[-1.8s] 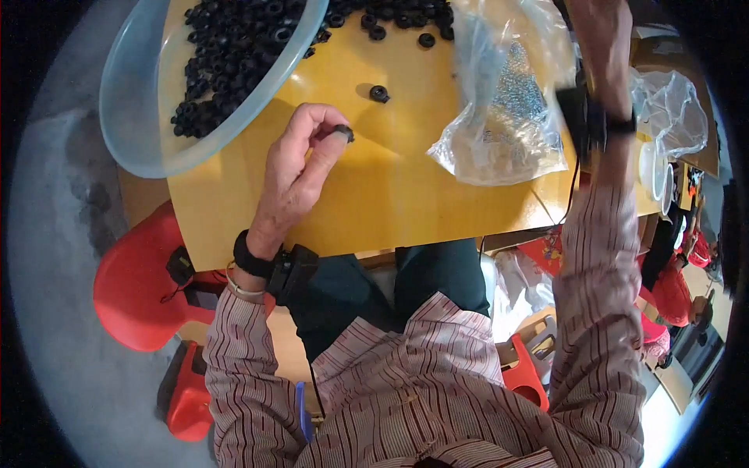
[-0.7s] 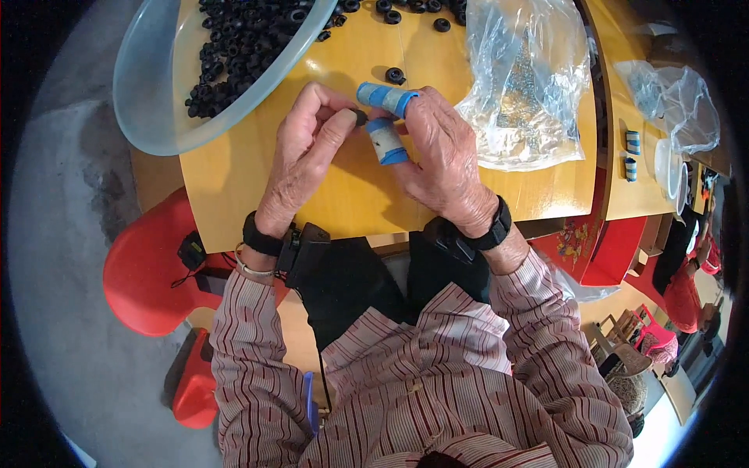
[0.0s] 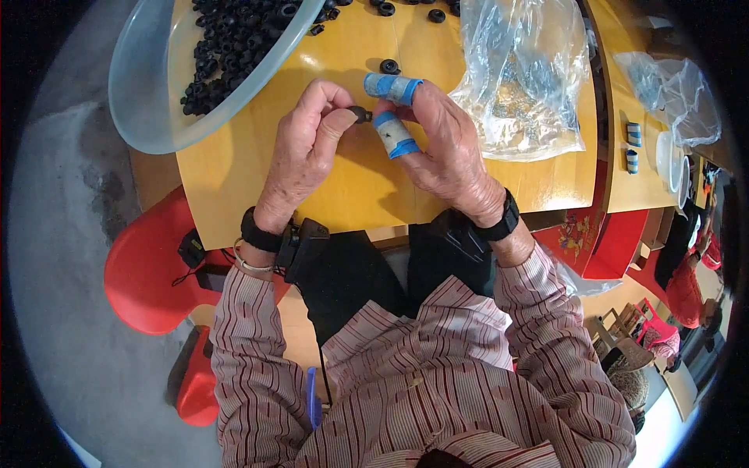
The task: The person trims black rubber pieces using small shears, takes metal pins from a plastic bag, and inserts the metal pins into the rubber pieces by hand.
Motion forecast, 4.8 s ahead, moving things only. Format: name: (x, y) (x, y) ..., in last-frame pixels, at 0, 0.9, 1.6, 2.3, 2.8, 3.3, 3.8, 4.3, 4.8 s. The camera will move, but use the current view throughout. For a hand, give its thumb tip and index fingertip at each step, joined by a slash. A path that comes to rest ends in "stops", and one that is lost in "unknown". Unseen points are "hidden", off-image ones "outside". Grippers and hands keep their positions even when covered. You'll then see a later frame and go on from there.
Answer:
black rubber ring piece: (357, 113) (372, 119) (368, 127) (378, 126) stops
small black rubber plug: (367, 116) (382, 118) (408, 124) (402, 122) stops
black rubber ring piece: (390, 67) (390, 67) (390, 67) (390, 67) (390, 128) (433, 278) (441, 376) (439, 383) (397, 350)
left hand: (353, 110)/(345, 106) (362, 124)/(354, 111) (374, 133)/(366, 115) (380, 77)/(389, 52) (390, 140)/(386, 112) (437, 282)/(431, 257) (442, 371)/(445, 384) (441, 381)/(440, 392) (396, 360)/(399, 361)
right hand: (388, 130)/(385, 93) (390, 136)/(391, 105) (421, 138)/(419, 104) (443, 137)/(440, 92) (425, 142)/(428, 93) (455, 284)/(478, 234) (474, 380)/(476, 343) (473, 383)/(467, 356) (609, 200)/(611, 185)

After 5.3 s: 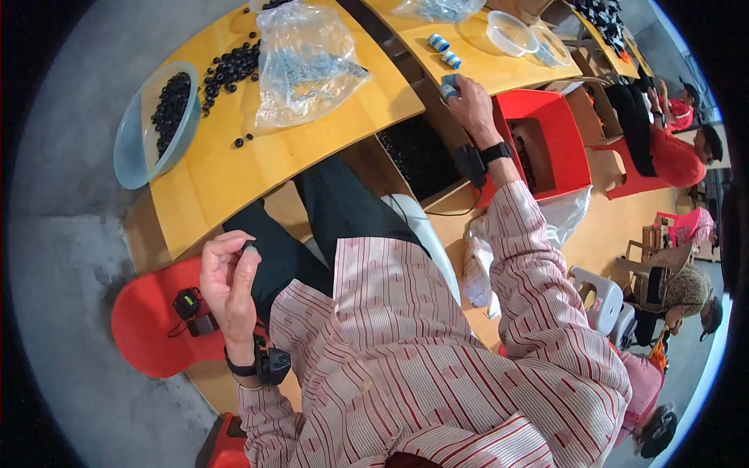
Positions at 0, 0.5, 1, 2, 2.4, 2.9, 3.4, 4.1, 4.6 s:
black rubber ring piece: (248, 246) (249, 236) (255, 246) (258, 258) (250, 259) (258, 261) (265, 266) (269, 260) (265, 257)
small black shears: hidden hidden (358, 56) (391, 108) (297, 230) (295, 248) (309, 239) stops
left hand: (251, 256)/(240, 245) (250, 247)/(237, 225) (262, 257)/(244, 241) (271, 272)/(245, 257) (258, 269)/(241, 256) (262, 272)/(246, 256) (280, 274)/(262, 251) (279, 265)/(264, 253) (274, 261)/(257, 248)
right hand: (445, 88)/(447, 83) (368, 67)/(371, 55) (358, 61)/(367, 48) (399, 135)/(380, 127) (322, 246)/(316, 243) (321, 261)/(315, 252) (330, 247)/(328, 241) (331, 254)/(336, 244) (336, 243)/(328, 251)

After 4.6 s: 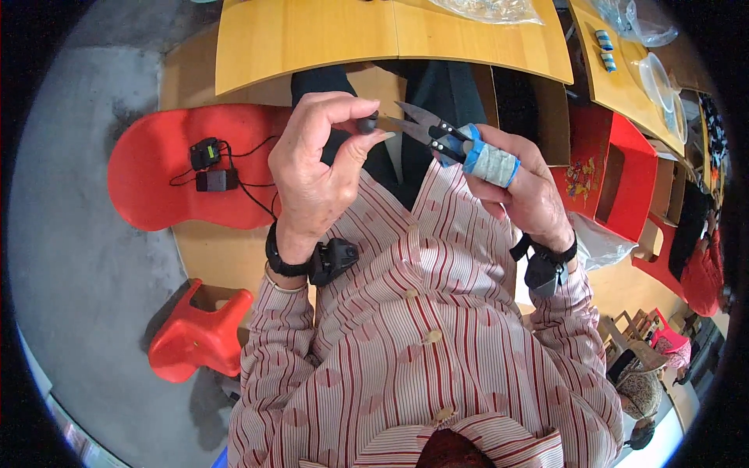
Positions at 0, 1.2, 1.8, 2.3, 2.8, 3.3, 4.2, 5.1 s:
black rubber ring piece: (366, 123) (375, 130) (371, 120) (375, 118) (376, 116) (356, 109) (359, 110) (365, 114)
small black shears: (437, 133) (416, 142) (415, 139) (422, 138) (422, 135) (432, 137) (418, 130) (416, 132)
left hand: (375, 132)/(370, 106) (365, 123)/(374, 105) (373, 128)/(354, 107) (375, 130)/(356, 101) (374, 128)/(358, 94) (348, 120)/(357, 92) (338, 118)/(358, 89) (351, 111)/(359, 109)
right hand: (475, 152)/(444, 154) (461, 153)/(447, 181) (461, 153)/(440, 168) (464, 145)/(450, 168) (462, 145)/(454, 166) (477, 146)/(451, 156) (468, 140)/(454, 165) (459, 147)/(426, 145)

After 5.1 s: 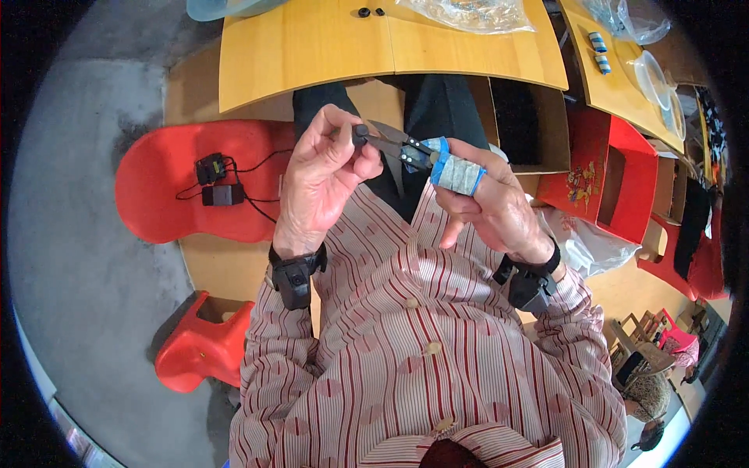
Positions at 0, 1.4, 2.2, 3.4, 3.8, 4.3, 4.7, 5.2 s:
small black shears: (408, 151) (401, 151) (415, 149) (394, 160) (401, 165) (401, 153) (412, 150) (401, 140)
left hand: (345, 133)/(354, 130) (336, 138)/(355, 132) (362, 140)/(359, 116) (362, 144)/(347, 115) (364, 149)/(346, 131) (358, 145)/(341, 129) (370, 147)/(357, 125) (365, 141)/(351, 123)
right hand: (449, 164)/(419, 163) (437, 157)/(404, 152) (453, 164)/(424, 165) (415, 185)/(398, 122) (401, 192)/(377, 129) (401, 181)/(380, 114) (408, 176)/(406, 89) (397, 171)/(399, 99)

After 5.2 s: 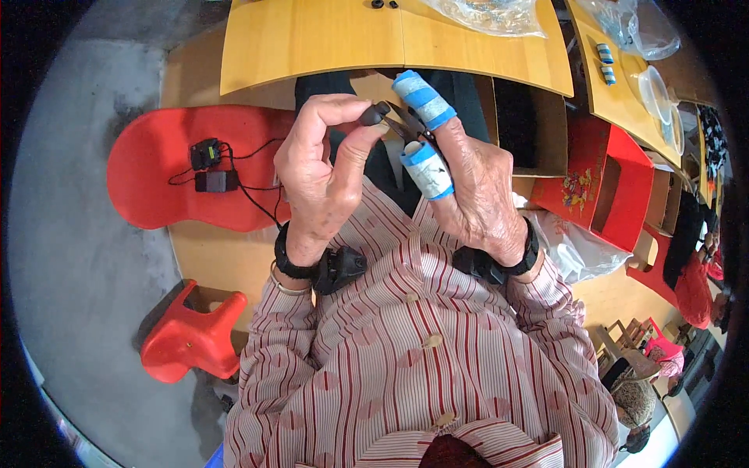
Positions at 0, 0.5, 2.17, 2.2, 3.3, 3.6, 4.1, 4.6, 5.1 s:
black rubber ring piece: (373, 115) (372, 113) (381, 117) (381, 116) (362, 96) (383, 109) (387, 119) (387, 125) (378, 128)
small black shears: (414, 130) (409, 133) (413, 134) (413, 133) (450, 101) (431, 78) (430, 85) (427, 91) (432, 102)
left hand: (376, 128)/(364, 109) (374, 123)/(360, 107) (379, 123)/(376, 103) (379, 122)/(376, 103) (346, 97)/(377, 104) (367, 109)/(388, 123) (386, 122)/(381, 95) (395, 136)/(387, 103) (385, 128)/(383, 108)
right hand: (407, 161)/(416, 88) (412, 157)/(407, 97) (405, 152)/(400, 108) (405, 151)/(399, 108) (431, 123)/(430, 76) (411, 105)/(409, 61) (408, 113)/(409, 66) (405, 115)/(404, 82) (416, 119)/(412, 97)

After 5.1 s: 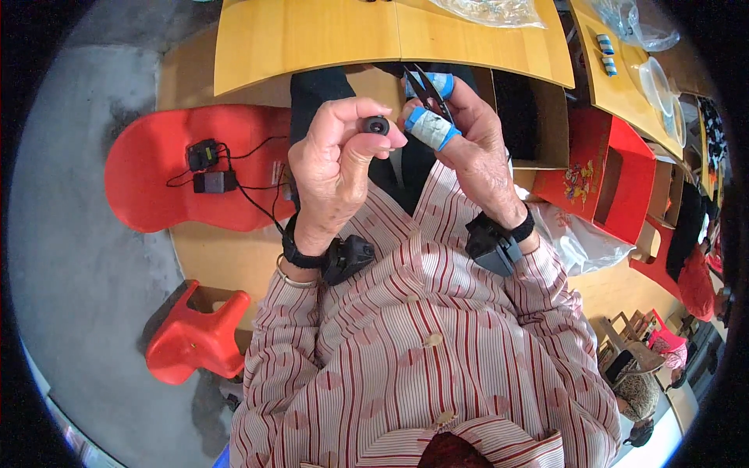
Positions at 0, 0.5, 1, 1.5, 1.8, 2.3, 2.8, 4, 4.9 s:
black rubber ring piece: (376, 126) (380, 112) (496, 93) hidden hidden hidden hidden hidden hidden
small black shears: (429, 98) (437, 95) (438, 156) (531, 102) (559, 46) (535, 13) hidden hidden hidden
clear plastic bag of metal pins: (490, 9) (490, 9) (490, 9) (490, 9) (490, 9) (490, 9) outside stops
left hand: (383, 127)/(380, 106) (384, 115)/(381, 90) (497, 101)/(501, 91) (430, 84)/(436, 81) (384, 82)/(389, 79) (357, 32)/(356, 30) (363, 17)/(367, 1) (466, 24)/(474, 5) outside
right hand: (414, 116)/(409, 94) (420, 113)/(416, 80) (437, 169)/(441, 161) (537, 123)/(532, 108) (551, 48)/(558, 42) (539, 30)/(544, 16) (522, 2)/outside outside (546, 5)/outside

